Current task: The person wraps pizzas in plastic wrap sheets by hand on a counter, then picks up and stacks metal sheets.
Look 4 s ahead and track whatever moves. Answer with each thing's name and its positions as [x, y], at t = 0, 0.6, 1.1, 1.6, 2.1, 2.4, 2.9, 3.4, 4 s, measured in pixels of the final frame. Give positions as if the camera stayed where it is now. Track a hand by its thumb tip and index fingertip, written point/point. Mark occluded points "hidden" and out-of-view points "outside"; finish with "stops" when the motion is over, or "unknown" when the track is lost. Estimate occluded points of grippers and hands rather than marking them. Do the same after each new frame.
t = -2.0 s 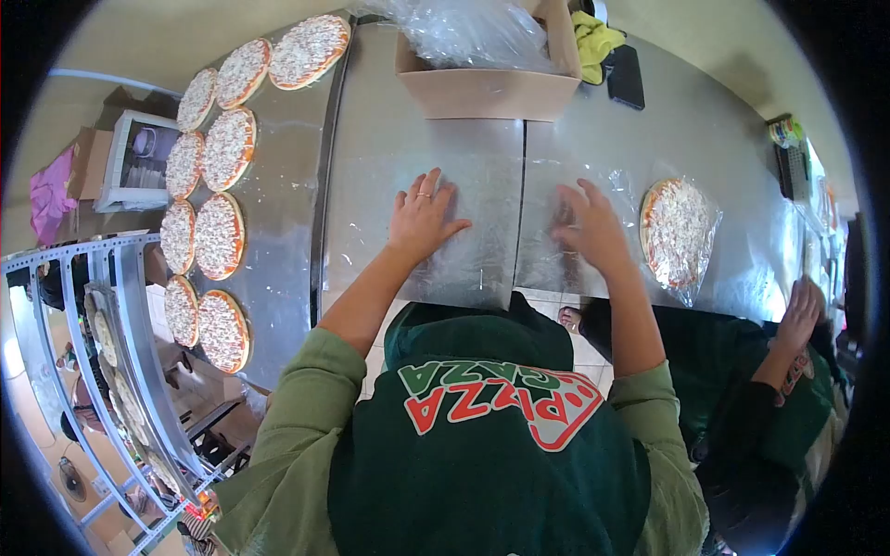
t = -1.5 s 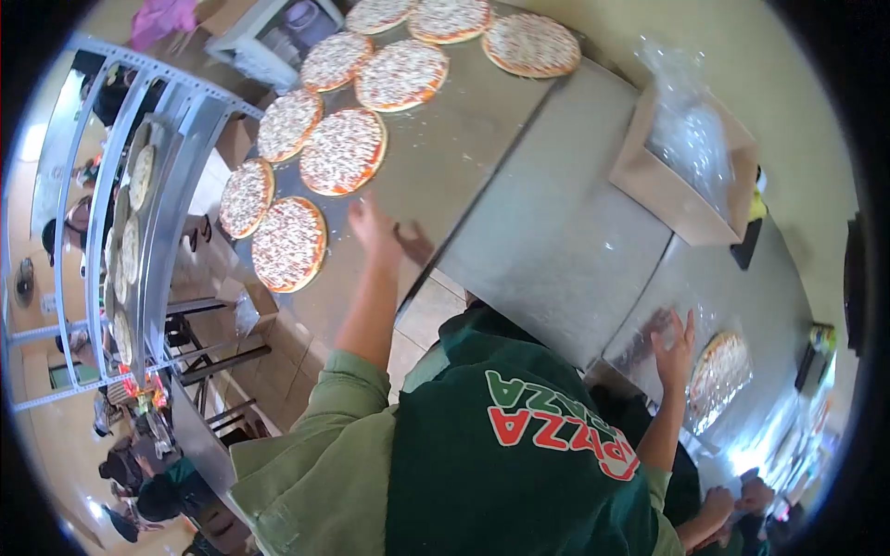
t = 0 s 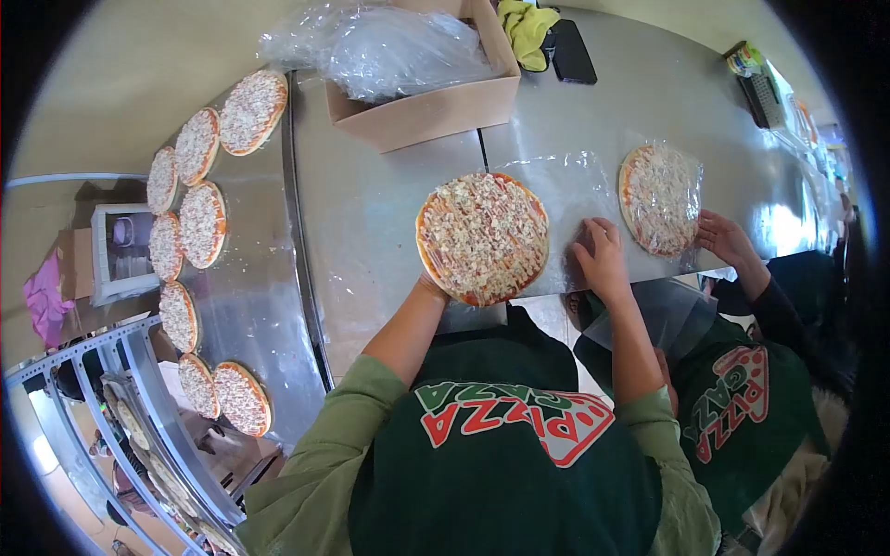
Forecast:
cheese pizza: hidden [446, 236] [446, 236] [446, 236] [446, 236] [446, 236] [446, 236] [444, 235] [611, 216]
clear plastic wrap sheet: [480, 234] [466, 243] [460, 232] [500, 234] [518, 230] [516, 231] [448, 238] [443, 236] [615, 216]
right hand: [578, 247]/[589, 221] [344, 327]/[343, 319] [477, 284]/[480, 282] [584, 248]/[608, 232] [606, 239]/[599, 245] [604, 238]/[603, 237] [430, 294]/[429, 281] [504, 231]/[514, 224] [646, 225]/[647, 210]

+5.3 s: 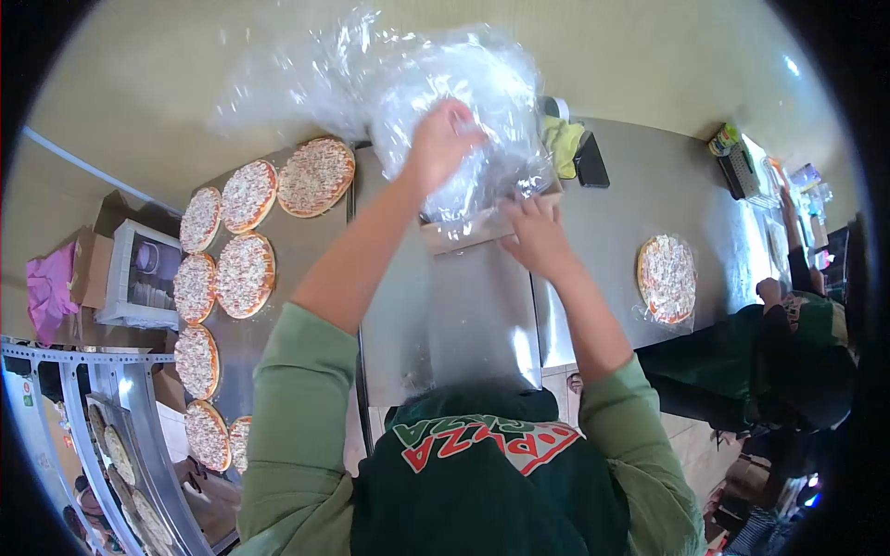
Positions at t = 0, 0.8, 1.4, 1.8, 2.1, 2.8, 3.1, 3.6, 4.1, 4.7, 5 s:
clear plastic wrap sheet: [306, 83] [385, 197] [286, 250] [274, 295] [356, 285] [425, 319] [423, 285] [468, 311] [506, 313] stops
crumpled bundle of plastic wrap sheets: [459, 118] [482, 134] [488, 130] [481, 152] stops
left hand: [482, 139]/[465, 124] [385, 209]/[332, 187] [232, 260]/[242, 243] [191, 332]/[186, 306] [274, 318]/[286, 297] [445, 332]/[440, 328] [370, 327]/[380, 341] [337, 322]/[351, 338] [453, 320]/[444, 295] [454, 359]/[436, 314] [426, 391]/[417, 319]
right hand: [509, 227]/[510, 204] [493, 150]/[488, 133] [469, 179]/[466, 166] [444, 196]/[436, 177] [415, 323]/[408, 296] [460, 335]/[450, 335] [497, 307]/[491, 308] [571, 282]/[565, 290] [614, 294]/[614, 295] [594, 339]/[594, 290] [608, 333]/[592, 288]

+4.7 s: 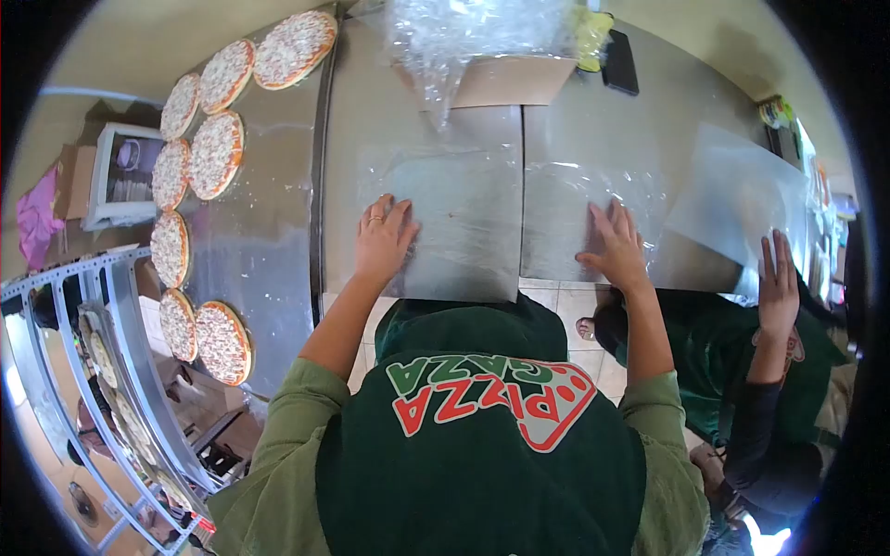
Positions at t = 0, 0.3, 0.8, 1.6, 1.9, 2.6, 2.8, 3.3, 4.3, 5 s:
cheese pizza: [222, 342] [222, 342] [222, 342] [337, 219] [524, 217] [537, 214] [521, 210] [481, 206] stops
clear plastic wrap sheet: [503, 220] [503, 220] [503, 220] [503, 220] [503, 220] [509, 214] [496, 215] [510, 207] [524, 207] [532, 204]
left hand: [421, 249]/[405, 195] [382, 283]/[380, 199] [226, 400]/[241, 377] [292, 223]/[317, 201] [484, 178]/[519, 177] [382, 159]/[375, 151] [355, 155]/[353, 159] [432, 154]/[437, 143] [591, 225]/[625, 164] [594, 224]/[628, 160]
right hand: [588, 261]/[598, 202] [606, 259]/[596, 200] [609, 222]/[597, 190] [600, 226]/[619, 195] [611, 221]/[624, 199] [384, 285]/[377, 264] [361, 280]/[359, 271] [521, 270]/[517, 272] [630, 240]/[638, 237] [640, 241]/[638, 247]

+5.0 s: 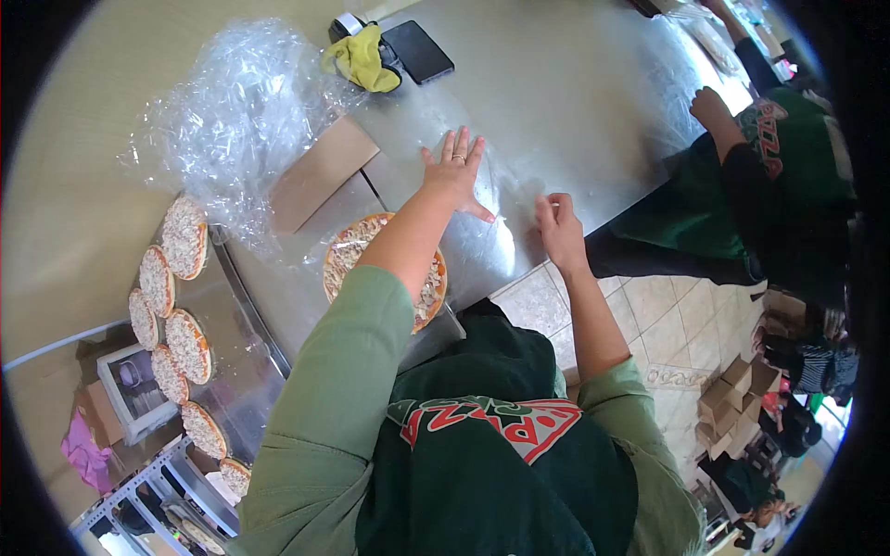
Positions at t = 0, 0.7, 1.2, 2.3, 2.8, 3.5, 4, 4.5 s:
cheese pizza: [385, 274] [385, 274] [385, 274] [532, 164] stops
clear plastic wrap sheet: [434, 236] [382, 277] [366, 281] [532, 159] [521, 160] stops
clear plastic wrap sheet: hidden hidden hidden hidden [262, 233] [224, 359] [214, 375] [239, 366]
crumpled bundle of plastic wrap sheets: [243, 122] [243, 122] [243, 122] [238, 122] [264, 103] [240, 123] [263, 105] [244, 137]
left hand: [485, 222]/[477, 138] [394, 367]/[391, 358] [376, 293]/[352, 260] [241, 187]/[232, 175] [232, 335]/[220, 320] [184, 441]/[179, 426] [189, 436]/[190, 419] [203, 402]/[207, 386]
right hand: [538, 205]/[544, 208] [397, 336]/[376, 312] [387, 318]/[387, 302] [490, 133]/[498, 98] [269, 170]/[281, 154] [269, 174]/[269, 165] [279, 168]/[291, 145] [236, 401]/[185, 383]

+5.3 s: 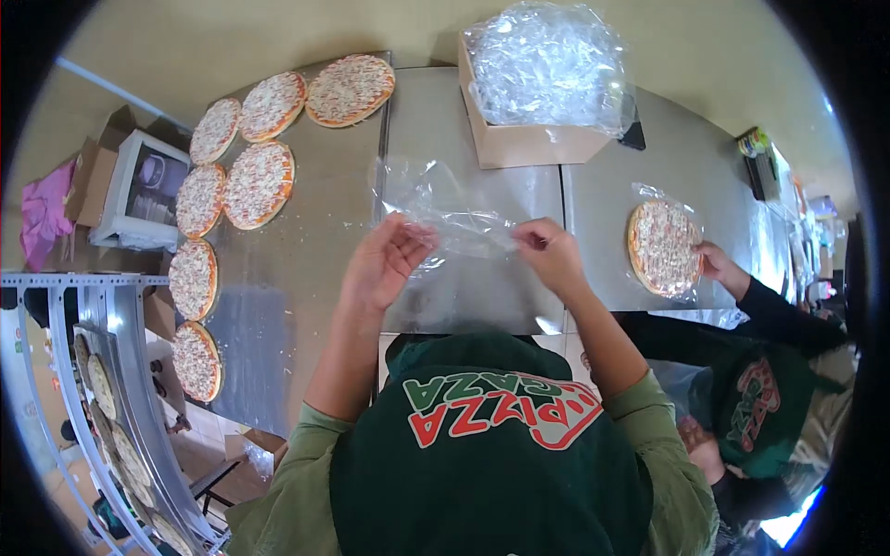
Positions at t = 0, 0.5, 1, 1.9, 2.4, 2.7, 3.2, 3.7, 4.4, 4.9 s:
cheese pizza: [197, 361] [197, 361] [197, 361] [197, 361] [197, 361] [197, 359] [217, 368] [488, 268] [525, 254] [525, 254]
clear plastic wrap sheet: [445, 215] [508, 247] [529, 260] [537, 254] [537, 254] [537, 254] [537, 254] [537, 254] [537, 254] [487, 248]
left hand: [394, 210]/[405, 222] [388, 209]/[402, 237] [466, 237]/[451, 218] [489, 263]/[469, 202] [229, 356]/[217, 363] [200, 423]/[210, 390] [194, 382]/[197, 364] [434, 238]/[458, 226] [422, 213]/[409, 201] [390, 181]/[391, 184]
right hand: [518, 247]/[516, 238] [618, 233]/[612, 234] [639, 241]/[634, 242] [617, 252]/[629, 210] [619, 272]/[614, 241] [624, 261]/[616, 241] [621, 257]/[620, 234] [623, 249]/[624, 232] [495, 322]/[491, 295] [453, 305]/[451, 303]

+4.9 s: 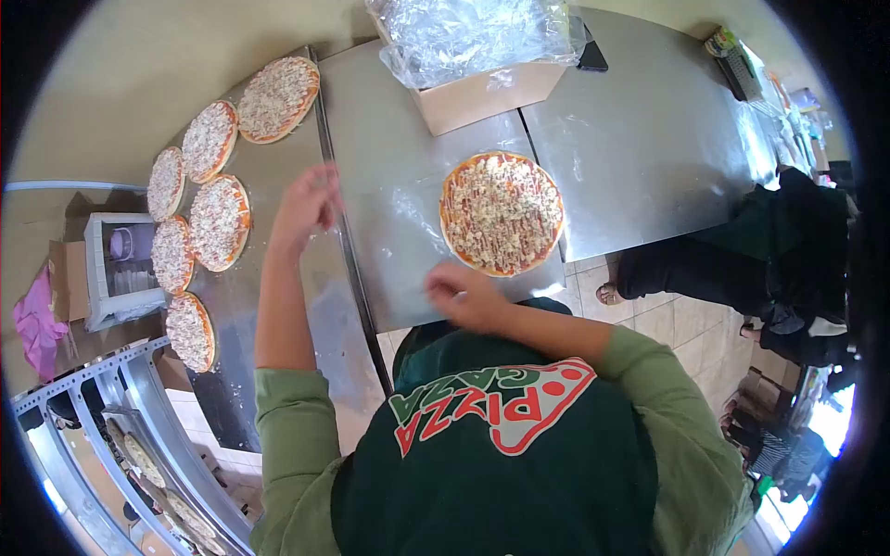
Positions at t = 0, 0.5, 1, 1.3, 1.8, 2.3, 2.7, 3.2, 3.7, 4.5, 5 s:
cheese pizza: [502, 214] [502, 214] [502, 214] [502, 214] [502, 214] [502, 214] [502, 214] [482, 220] [641, 154] [657, 151] [657, 151]
clear plastic wrap sheet: [466, 215] [514, 217] [519, 210] [526, 208] [497, 211] [500, 205] [502, 209] [505, 208] [649, 148] [657, 149] [657, 149]
clear plastic wrap sheet: hidden hidden hidden hidden hidden hidden hidden hidden [382, 55] [348, 189] [479, 248]
left hand: [334, 183]/[338, 184] [503, 241]/[486, 179] [595, 179]/[597, 137] [606, 158]/[608, 111] [513, 295]/[514, 283] [516, 200]/[509, 164] [514, 206]/[503, 167] [480, 211]/[460, 208] [369, 73]/[365, 79] [300, 198]/[326, 193] [410, 164]/[444, 201]
right hand: [437, 295]/[434, 292] [562, 255]/[561, 258] [628, 196]/[630, 195] [635, 191]/[633, 192] [530, 250]/[522, 228] [527, 262]/[514, 232] [515, 271]/[505, 252] [545, 188]/[549, 182] [645, 151]/[659, 135] [388, 159]/[386, 166] [512, 157]/[494, 127]

